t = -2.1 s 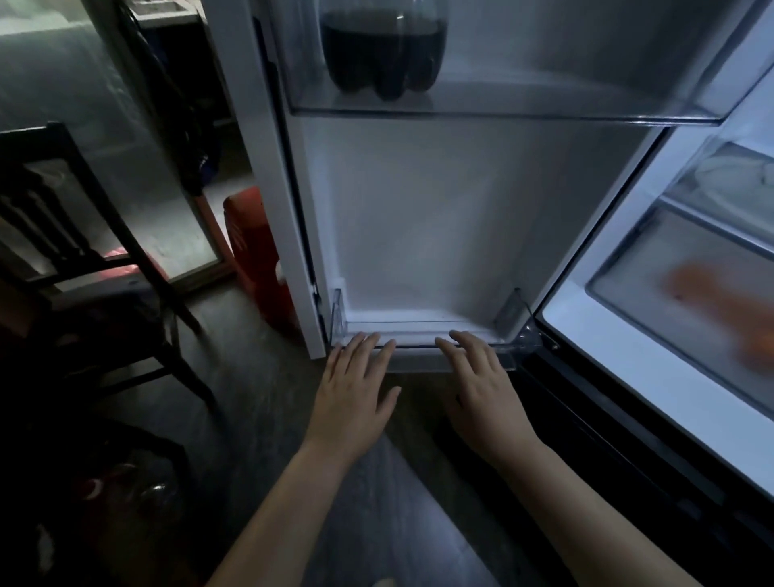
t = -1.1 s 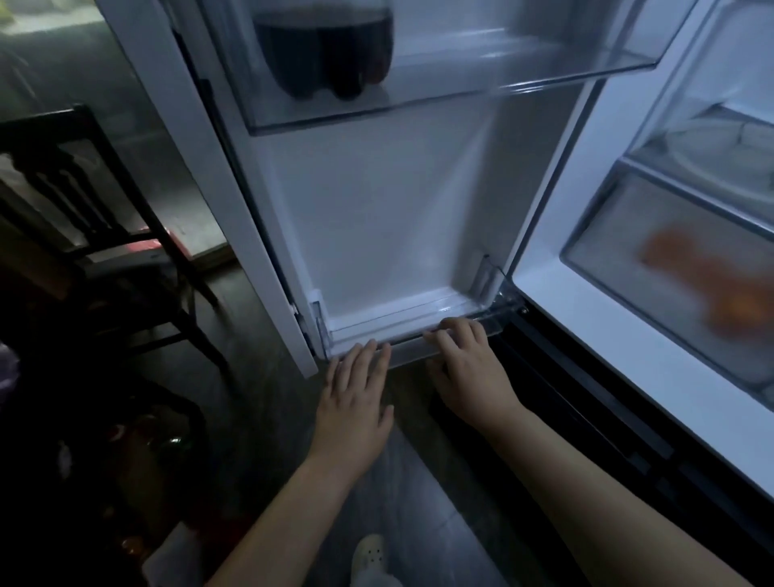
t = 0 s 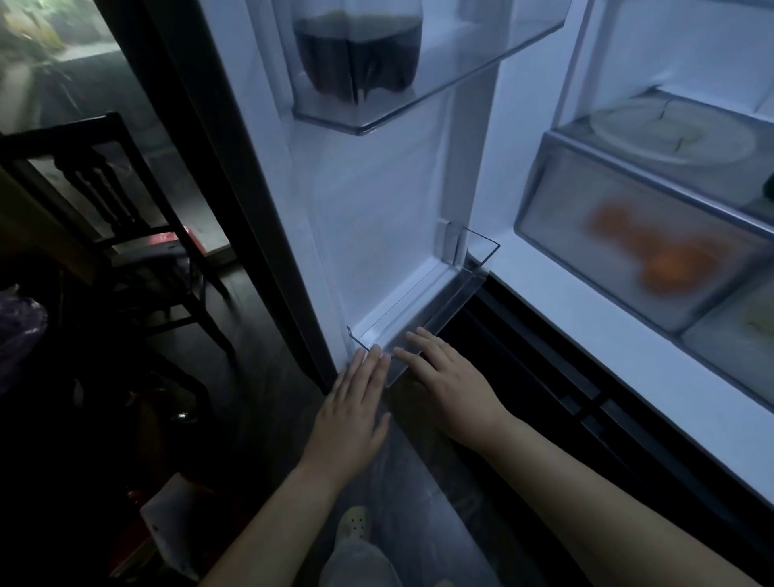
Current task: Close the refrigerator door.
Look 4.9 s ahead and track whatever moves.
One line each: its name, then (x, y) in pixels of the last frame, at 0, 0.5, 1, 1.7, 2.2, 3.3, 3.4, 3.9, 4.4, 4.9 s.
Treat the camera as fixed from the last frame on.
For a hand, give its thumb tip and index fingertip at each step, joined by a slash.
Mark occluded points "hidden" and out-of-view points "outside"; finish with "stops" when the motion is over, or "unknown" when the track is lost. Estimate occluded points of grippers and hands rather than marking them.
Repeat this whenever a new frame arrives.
black refrigerator door: (333, 163) (360, 164) (422, 158) (446, 148) (577, 162) (626, 110) (641, 108) (638, 81) (621, 98) (610, 104)
left hand: (387, 414)/(381, 353) (463, 454)/(460, 377) (492, 466)/(510, 420) (429, 429)/(446, 367) (488, 443)/(510, 375) (543, 363)/(568, 295) (546, 360)/(574, 295) (587, 337)/(640, 280) (586, 335)/(642, 284) (610, 392)/(674, 336)
right hand: (417, 381)/(400, 347) (494, 394)/(474, 362) (521, 415)/(516, 366) (490, 442)/(476, 381) (547, 441)/(553, 377) (580, 372)/(623, 334) (591, 362)/(642, 325) (674, 328)/(713, 286) (664, 331)/(708, 289) (682, 422)/(744, 392)

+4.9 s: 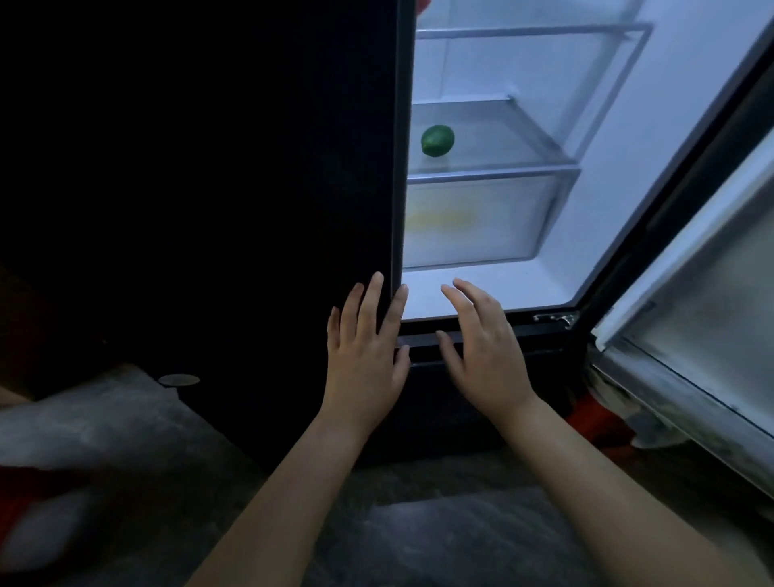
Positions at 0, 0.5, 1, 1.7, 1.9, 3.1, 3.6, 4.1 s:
black refrigerator door: (206, 163) (177, 173) stops
black refrigerator door: (708, 290) (708, 290) outside outside outside outside outside outside
left hand: (403, 351)/(398, 288) (577, 404)/(591, 338) outside outside outside outside outside (659, 579)/(666, 519)
right hand: (444, 330)/(448, 288) (632, 395)/(648, 348) outside outside outside outside outside (713, 569)/(708, 506)

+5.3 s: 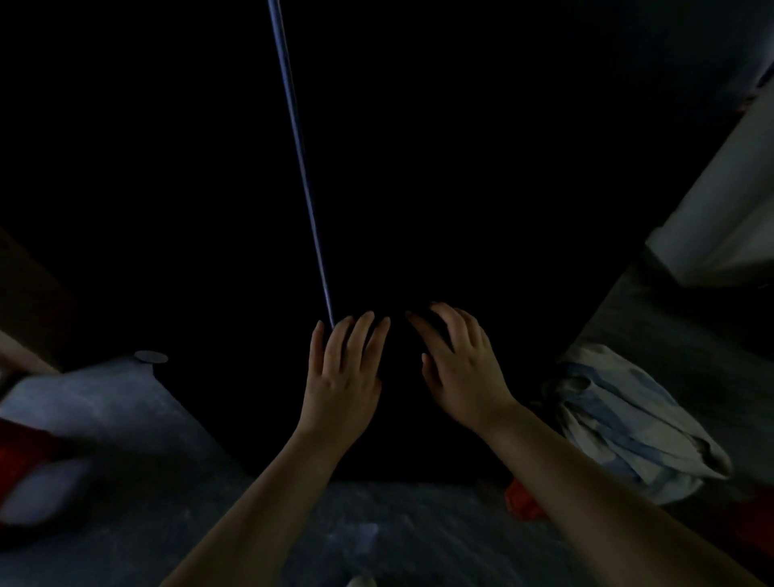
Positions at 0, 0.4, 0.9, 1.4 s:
black refrigerator door: (496, 169) (463, 158) (440, 181) (491, 152)
left hand: (372, 364)/(374, 318) (362, 308)/(360, 263) (367, 300)/(368, 266) (375, 321)/(365, 260)
right hand: (428, 353)/(418, 309) (411, 307)/(404, 267) (413, 305)/(405, 267) (405, 322)/(415, 268)

